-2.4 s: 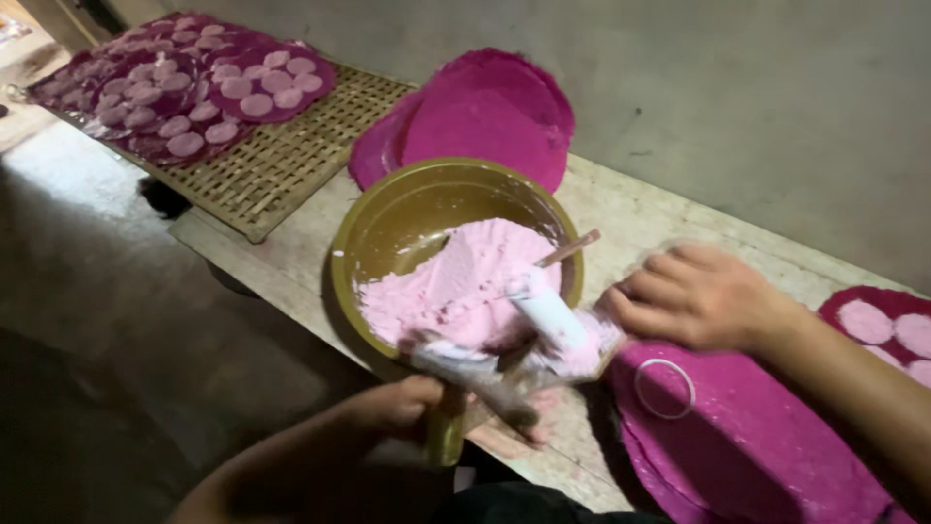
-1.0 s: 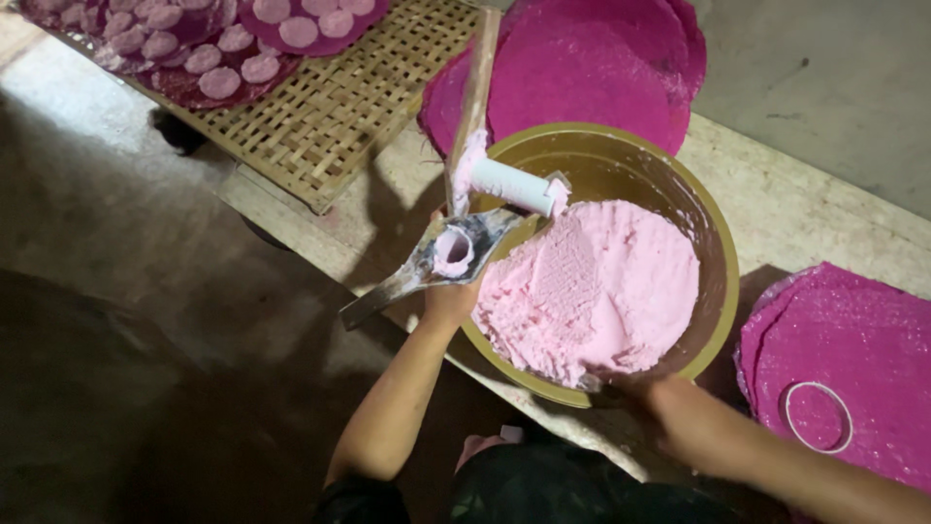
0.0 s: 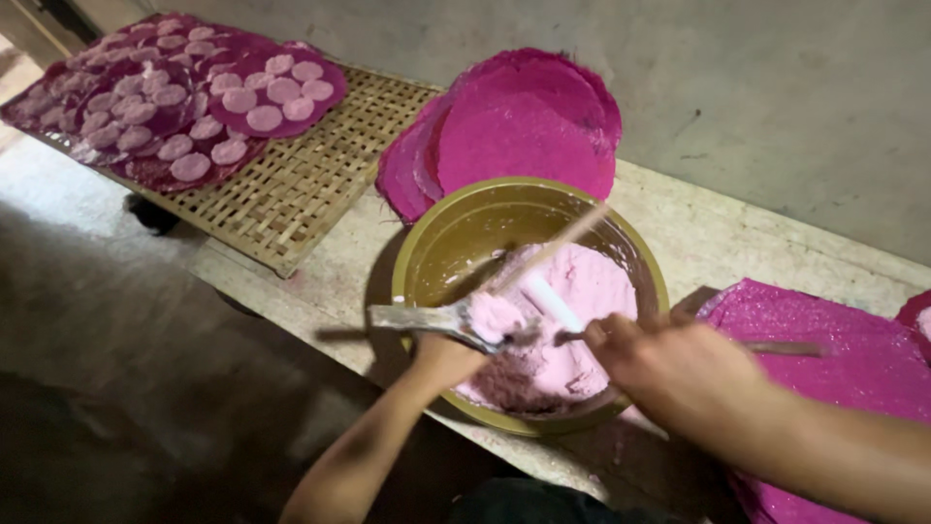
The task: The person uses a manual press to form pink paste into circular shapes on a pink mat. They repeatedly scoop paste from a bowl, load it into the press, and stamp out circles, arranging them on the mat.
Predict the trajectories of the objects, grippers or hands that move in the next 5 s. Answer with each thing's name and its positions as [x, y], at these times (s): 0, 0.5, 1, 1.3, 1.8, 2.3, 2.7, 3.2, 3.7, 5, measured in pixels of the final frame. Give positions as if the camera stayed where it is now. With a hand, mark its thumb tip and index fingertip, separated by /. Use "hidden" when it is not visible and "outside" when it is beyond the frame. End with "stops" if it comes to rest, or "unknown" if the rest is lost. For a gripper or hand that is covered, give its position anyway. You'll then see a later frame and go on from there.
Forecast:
wooden hand press with brass barrel: [492, 314] [464, 300] [447, 262] [462, 266] [479, 262] [521, 309] [509, 304] [497, 313] [462, 298] [476, 291]
long metal spatula: [684, 344] [735, 350] [567, 316] [542, 325] [548, 316] [589, 278] [610, 290] [658, 320] [571, 307] [602, 323]
left hand: [502, 345]/[493, 311] [481, 318]/[480, 305] [469, 293]/[470, 281] [485, 279]/[443, 232] [496, 278]/[435, 206] [528, 308]/[518, 271] [522, 320]/[495, 255] [499, 331]/[499, 291] [491, 300]/[476, 262] [482, 296]/[436, 231]
right hand: [645, 360]/[599, 327] [663, 365]/[620, 312] [619, 371]/[584, 322] [557, 350]/[543, 310] [573, 342]/[554, 308] [598, 298]/[595, 291] [604, 316]/[597, 311] [639, 349]/[602, 316] [612, 337]/[597, 314] [620, 344]/[599, 319]

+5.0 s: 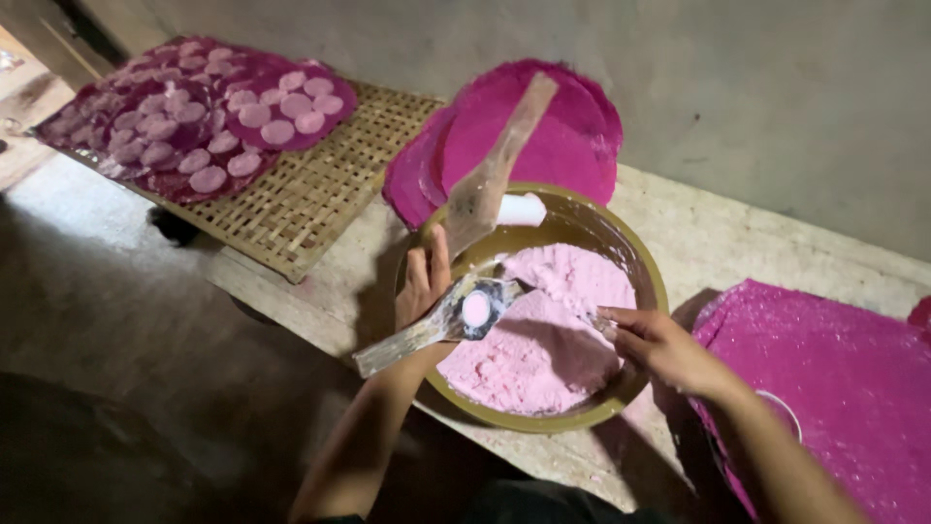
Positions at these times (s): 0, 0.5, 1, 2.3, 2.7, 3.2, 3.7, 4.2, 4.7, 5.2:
wooden hand press with brass barrel: [471, 284] [437, 260] [788, 479] outside outside outside outside outside [914, 465] [927, 472]
long metal spatula: [599, 323] [559, 339] [521, 354] stops
white plastic ring: [775, 418] [775, 418] [775, 418] [836, 466] [879, 450] outside stops
left hand: [478, 290]/[434, 225] [464, 301]/[463, 291] [743, 507]/[746, 455] [841, 417]/[837, 406] [868, 475]/[868, 466] [882, 396]/outside [814, 380]/[841, 370] [786, 377]/[805, 376] [785, 347]/[811, 354] [800, 353]/[828, 360]
right hand: [613, 341]/[593, 316] [577, 327]/[577, 279] outside outside outside outside outside outside outside outside

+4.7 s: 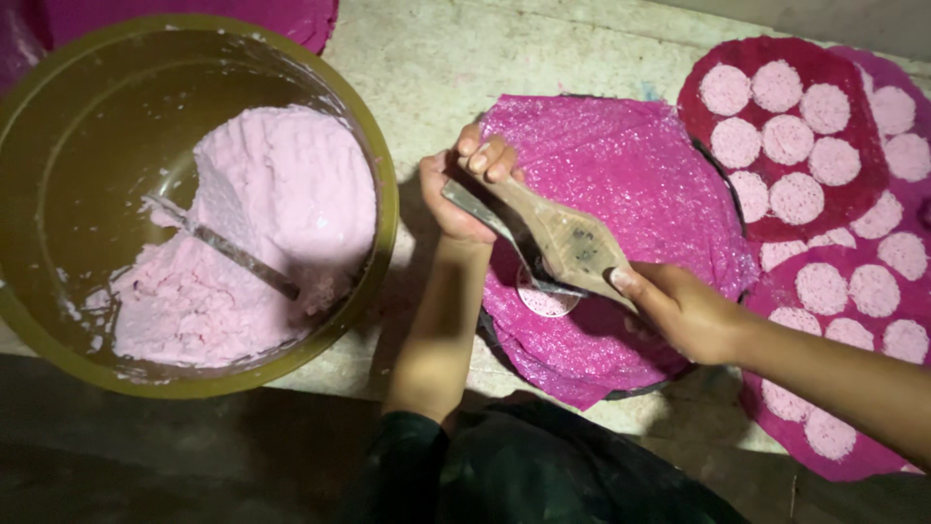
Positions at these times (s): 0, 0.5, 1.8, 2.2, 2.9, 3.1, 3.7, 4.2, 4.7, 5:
wooden hand press with brass barrel: [564, 247] [580, 248] [798, 301] [793, 289] [582, 274] [556, 242] [553, 230] [545, 249] [548, 227] [540, 224]
left hand: [437, 158]/[463, 158] [463, 157]/[489, 157] [508, 220]/[473, 145] [491, 264]/[482, 229] [439, 162]/[510, 160] [411, 160]/[457, 173] [429, 160]/[459, 175] [424, 172]/[457, 189] [419, 154]/[457, 171] [468, 184]/[492, 176]
right hand: [618, 273]/[624, 314] [636, 263]/[645, 313] [852, 393]/[746, 324] [842, 380]/[744, 318] [640, 282]/[629, 333] [611, 250]/[628, 302] [599, 243]/[618, 262] [596, 255]/[614, 292] [593, 240]/[601, 254] [607, 265]/[590, 267]

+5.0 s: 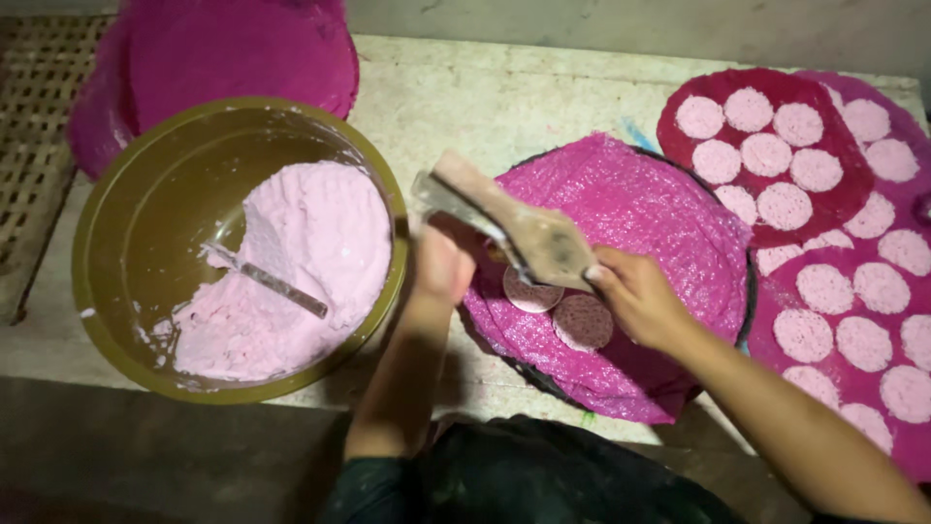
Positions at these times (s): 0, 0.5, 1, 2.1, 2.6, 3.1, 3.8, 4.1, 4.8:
wooden hand press with brass barrel: [531, 240] [738, 268] [660, 302] [106, 420] outside outside [14, 259] [54, 308] [152, 282]
long metal spatula: [271, 282] [271, 282] [271, 282] [271, 282] [192, 253] [229, 254] [288, 255] [275, 196] [240, 204]
white plastic ring: [532, 284] [534, 281] [502, 209] stops
left hand: [465, 209]/[487, 202] [541, 316]/[528, 236] [619, 331]/[642, 252] [57, 478]/[115, 447] [25, 309]/[14, 297] [44, 303]/[0, 281] [64, 270]/[17, 240] [88, 323]/[19, 238] [159, 295]/[143, 252]
right hand: [593, 270]/[584, 278] [779, 332]/[705, 325] [699, 385]/[707, 348] [289, 331]/[222, 320] [162, 291]/[170, 273] [231, 253]/[230, 241] [219, 287]/[224, 274] [139, 247]/[140, 227] [31, 287]/[11, 257]

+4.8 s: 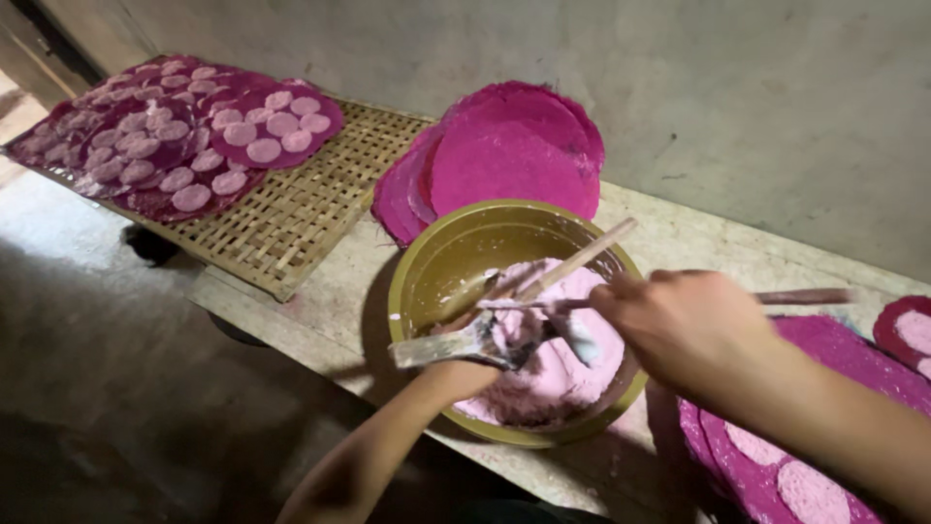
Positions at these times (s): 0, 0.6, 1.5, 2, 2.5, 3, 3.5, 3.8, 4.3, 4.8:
wooden hand press with brass barrel: [506, 329] [497, 337] [494, 323] [486, 324] [460, 285] [476, 285] [633, 365] [814, 495] outside outside
long metal spatula: [655, 300] [628, 342] [617, 341] [602, 348] [525, 342] [531, 346] [509, 351] stops
pink mat on round black tray: [807, 422] [807, 422] [807, 422] [807, 422] [807, 422] [807, 422] [807, 422] [807, 422] [807, 422] [830, 466]
left hand: [513, 341]/[504, 304] [507, 347]/[502, 300] [503, 339]/[498, 278] [488, 333]/[485, 279] [474, 280]/[435, 235] [490, 299]/[420, 238] [620, 427]/[637, 430] [746, 517]/[747, 500] outside [724, 381]/[710, 358]
right hand: [620, 321]/[593, 294] [571, 354]/[555, 338] [539, 343]/[521, 320] [526, 353]/[515, 331] [533, 359]/[519, 318] [558, 374]/[546, 342] [757, 340]/[705, 272] outside outside outside

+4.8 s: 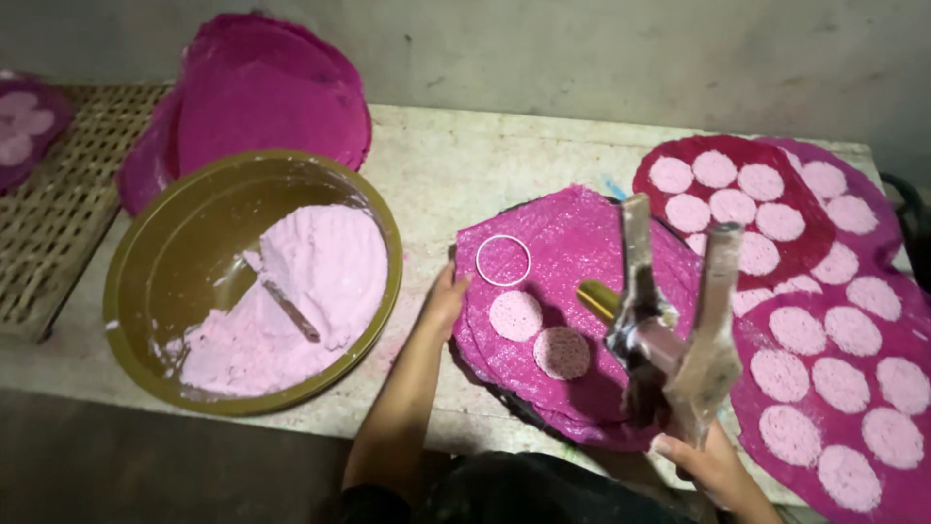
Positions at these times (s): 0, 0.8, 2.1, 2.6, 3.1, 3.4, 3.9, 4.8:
wooden hand press with brass barrel: [662, 342] [690, 359] [564, 322] [529, 311] [520, 293] [532, 310] [533, 296] [721, 341]
white plastic ring: [503, 261] [503, 261] [503, 261] [503, 261] [503, 261] [503, 261] [503, 261] [526, 308]
left hand: [469, 270]/[463, 253] [515, 398]/[486, 308] [455, 251]/[468, 234] [427, 257]/[445, 246] [428, 223]/[444, 223] [445, 244]/[458, 238] [444, 222]/[460, 222] [517, 337]/[516, 261]
right hand: [660, 439]/[674, 398] [656, 451]/[669, 410] [625, 326]/[624, 371] [568, 314]/[589, 384] [561, 313]/[567, 335] [573, 319]/[585, 365] [574, 311]/[579, 332] [758, 418]/[695, 374]

